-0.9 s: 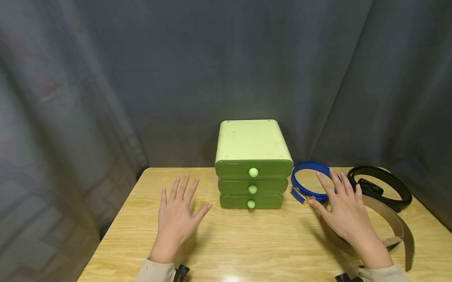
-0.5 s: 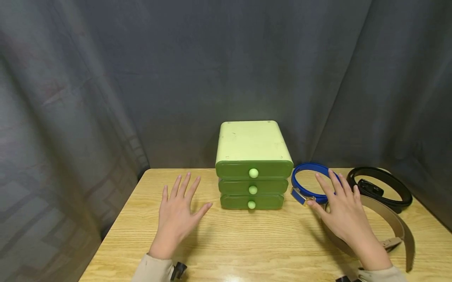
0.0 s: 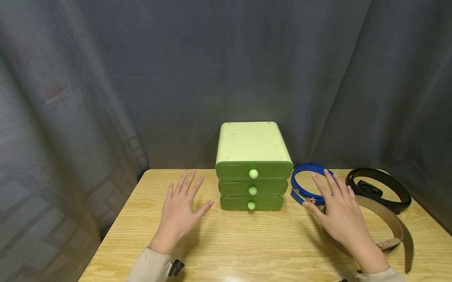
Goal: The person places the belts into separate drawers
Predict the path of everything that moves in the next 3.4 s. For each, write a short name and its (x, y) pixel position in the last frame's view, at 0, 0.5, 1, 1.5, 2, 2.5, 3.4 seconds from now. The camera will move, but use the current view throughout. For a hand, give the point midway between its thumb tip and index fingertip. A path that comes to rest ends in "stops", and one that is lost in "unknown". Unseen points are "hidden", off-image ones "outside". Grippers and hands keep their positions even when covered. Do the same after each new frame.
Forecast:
left hand: (210, 189) (212, 186) (209, 177) (212, 171) (219, 158) (218, 151) (226, 151)
right hand: (312, 189) (308, 193) (303, 196) (300, 197) (293, 197) (287, 195) (279, 195)

